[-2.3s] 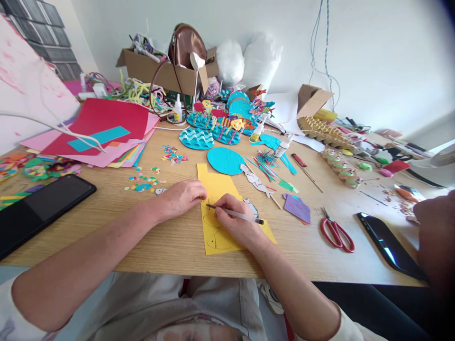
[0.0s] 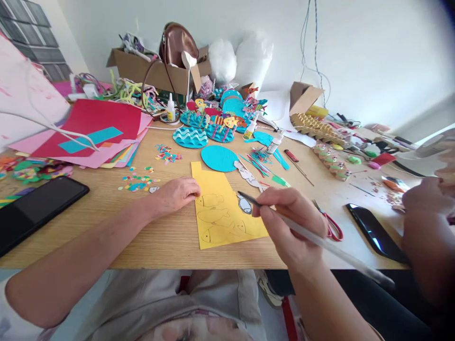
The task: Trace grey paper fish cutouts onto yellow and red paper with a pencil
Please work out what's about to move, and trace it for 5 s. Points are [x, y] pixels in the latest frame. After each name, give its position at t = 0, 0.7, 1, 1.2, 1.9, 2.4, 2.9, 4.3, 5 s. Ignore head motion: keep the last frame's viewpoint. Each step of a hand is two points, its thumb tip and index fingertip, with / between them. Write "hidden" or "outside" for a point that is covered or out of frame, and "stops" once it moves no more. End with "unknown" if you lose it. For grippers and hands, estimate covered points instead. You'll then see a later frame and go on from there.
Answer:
clear pen with black end: [302, 232] [271, 238] [244, 231] [238, 225] [233, 228] [232, 228] [237, 231] stops
left hand: [196, 196]/[198, 199] [190, 186]/[203, 194] [184, 222]/[201, 232] [183, 223]/[201, 226] [188, 228]/[203, 230] stops
right hand: [258, 209]/[255, 207] [244, 224]/[241, 222] [224, 221]/[222, 222] [220, 218]/[217, 218] [218, 219]/[214, 220] [217, 219]/[213, 220] [221, 223]/[218, 226] stops

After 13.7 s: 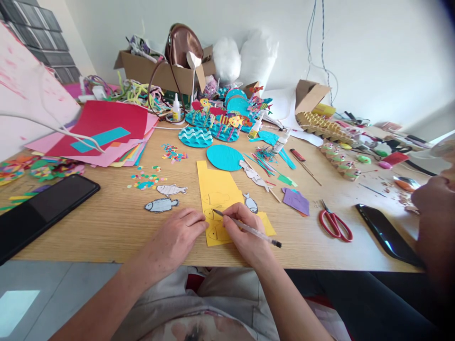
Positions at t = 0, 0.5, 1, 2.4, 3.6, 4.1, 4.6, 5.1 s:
clear pen with black end: [246, 227] [238, 226] stops

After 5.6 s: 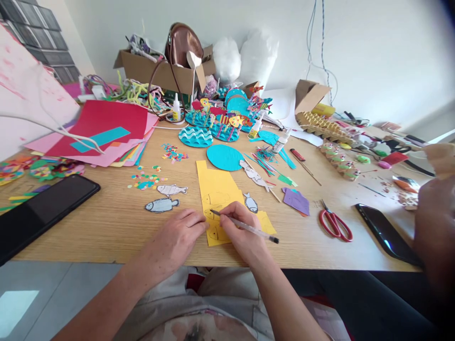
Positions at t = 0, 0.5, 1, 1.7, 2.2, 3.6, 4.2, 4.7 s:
clear pen with black end: [244, 225] [282, 238] [289, 242] [289, 245] [316, 267] [260, 195] [293, 192] [273, 213]
small grey paper fish cutout: [251, 203] [251, 203] [251, 203] [251, 203] [251, 203] [251, 203] [260, 195] [245, 199]
left hand: [196, 230]/[212, 230] [196, 227]/[209, 228] [195, 226]/[209, 230] [195, 226]/[207, 231] [197, 225]/[208, 222] [235, 196]/[241, 198] [263, 192]/[258, 191] [247, 193]/[251, 193]
right hand: [222, 217]/[221, 219] [256, 221]/[255, 221] [262, 220]/[263, 219] [263, 221]/[258, 220] [292, 240]/[282, 234] [257, 203]/[251, 193] [274, 185]/[280, 178] [265, 204]/[265, 201]

